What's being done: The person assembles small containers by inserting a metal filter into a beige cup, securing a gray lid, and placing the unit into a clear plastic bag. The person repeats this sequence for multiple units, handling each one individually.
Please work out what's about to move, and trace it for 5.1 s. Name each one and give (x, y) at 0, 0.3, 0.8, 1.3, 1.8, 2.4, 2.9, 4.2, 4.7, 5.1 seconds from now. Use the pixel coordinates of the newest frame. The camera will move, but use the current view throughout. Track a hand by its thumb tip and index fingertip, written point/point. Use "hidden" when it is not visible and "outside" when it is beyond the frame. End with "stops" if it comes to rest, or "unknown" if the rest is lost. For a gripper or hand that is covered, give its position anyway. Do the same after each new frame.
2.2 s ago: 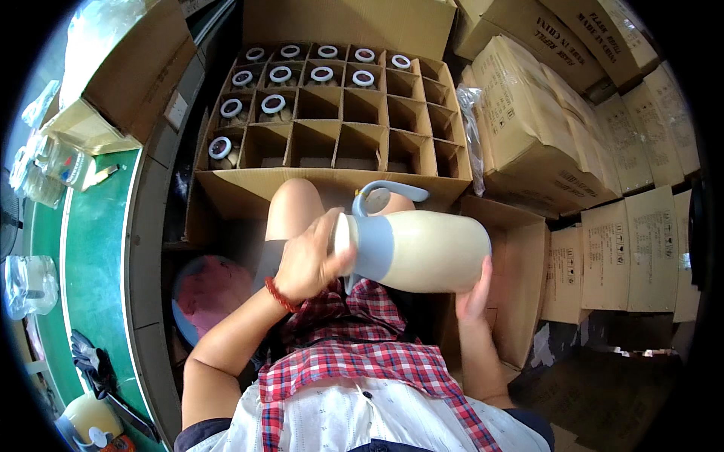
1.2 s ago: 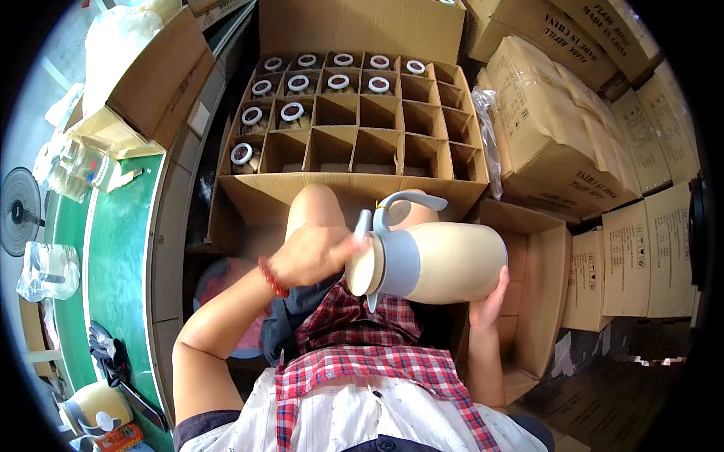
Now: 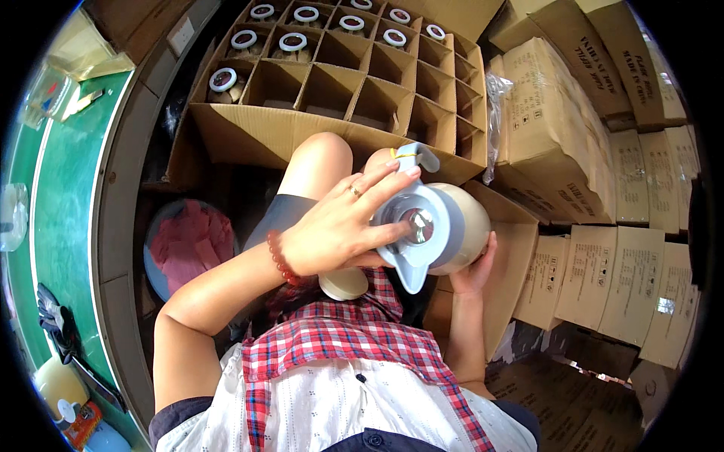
beige thermos jug with blue-gray collar and handle: (441, 228) (439, 227) (439, 168) (435, 206) (372, 147) (350, 169) (312, 159) (315, 182) (320, 210) (419, 188)
left hand: (381, 261)/(407, 230) (407, 274)/(398, 235) (360, 191)/(354, 158) (411, 309)/(405, 247) (244, 135)/(255, 81) (219, 148)/(247, 119) (167, 162)/(187, 108) (211, 154)/(245, 144) (218, 159)/(260, 148) (367, 221)/(332, 138)
right hand: (494, 235)/(477, 218) (497, 227)/(475, 210) (546, 227)/(527, 182) (492, 181)/(463, 157) (518, 203)/(482, 156) (465, 245)/(473, 140) (466, 190)/(433, 115) (438, 230)/(422, 220) (425, 256)/(439, 226) (506, 201)/(483, 171)

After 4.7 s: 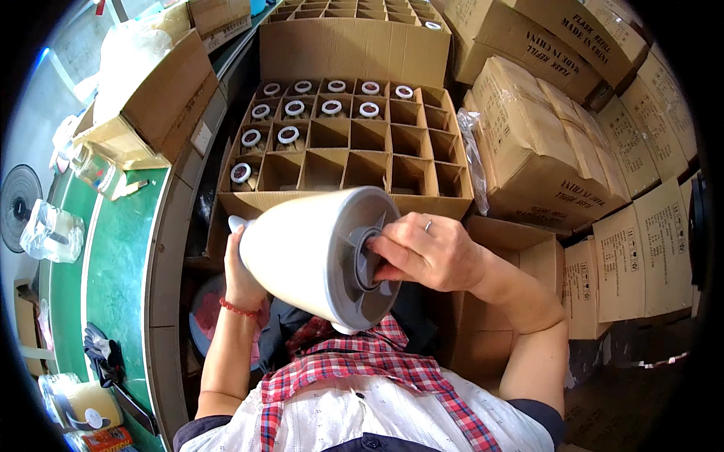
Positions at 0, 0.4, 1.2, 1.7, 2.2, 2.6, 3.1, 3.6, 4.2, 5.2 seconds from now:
beige thermos jug with blue-gray collar and handle: (312, 255) (387, 226) (422, 256) (425, 260) (412, 268) (429, 256) (379, 231) (360, 234) (354, 265) (354, 265)
beige thermos lid with gray lever: (345, 328) (345, 328) (348, 310) (341, 309) (341, 294) (310, 277) (280, 254) (357, 332) hidden hidden
clear plastic bag: (473, 158) (473, 158) (473, 158) (473, 158) (473, 158) (473, 158) (473, 158) (473, 158) (466, 150) (416, 110)
left hand: (239, 228)/(270, 219) (337, 253)/(311, 202) (346, 327)/(340, 310) (335, 330)/(330, 299) (359, 318)/(327, 258) (299, 246)/(337, 266) (302, 276)/(276, 216) (360, 355)/(383, 351) (310, 172)/(313, 166) (368, 153)/(372, 158)
right hand: (384, 270)/(378, 241) (466, 215)/(450, 200) (486, 240)/(473, 244) (489, 247)/(473, 251) (483, 262)/(470, 252) (512, 293)/(503, 263) (459, 215)/(451, 198) (389, 153)/(369, 168) (480, 199)/(482, 175) (382, 158)/(386, 143)

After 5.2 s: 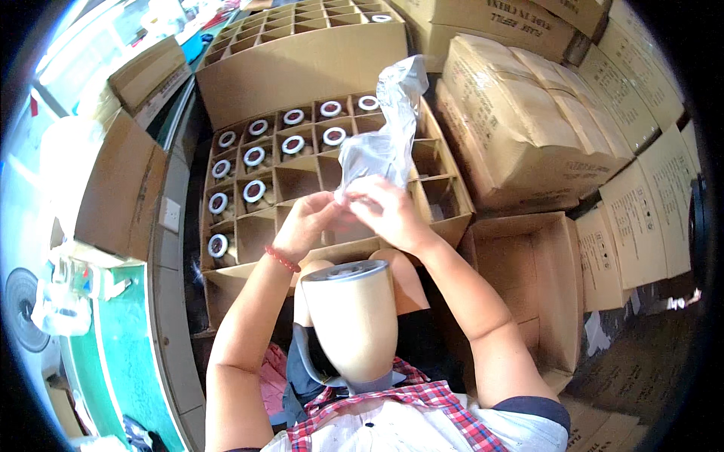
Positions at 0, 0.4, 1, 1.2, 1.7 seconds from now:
clear plastic bag: (382, 141) (330, 186) (366, 218) (368, 244) (350, 330)
left hand: (340, 205)/(347, 206) (321, 239)/(316, 222) (289, 315)/(295, 313) (287, 323)/(294, 322) (312, 420)/(315, 417)
right hand: (357, 209)/(356, 190) (343, 233)/(341, 216) (408, 286)/(406, 289) (414, 303)/(408, 303) (429, 394)/(429, 389)

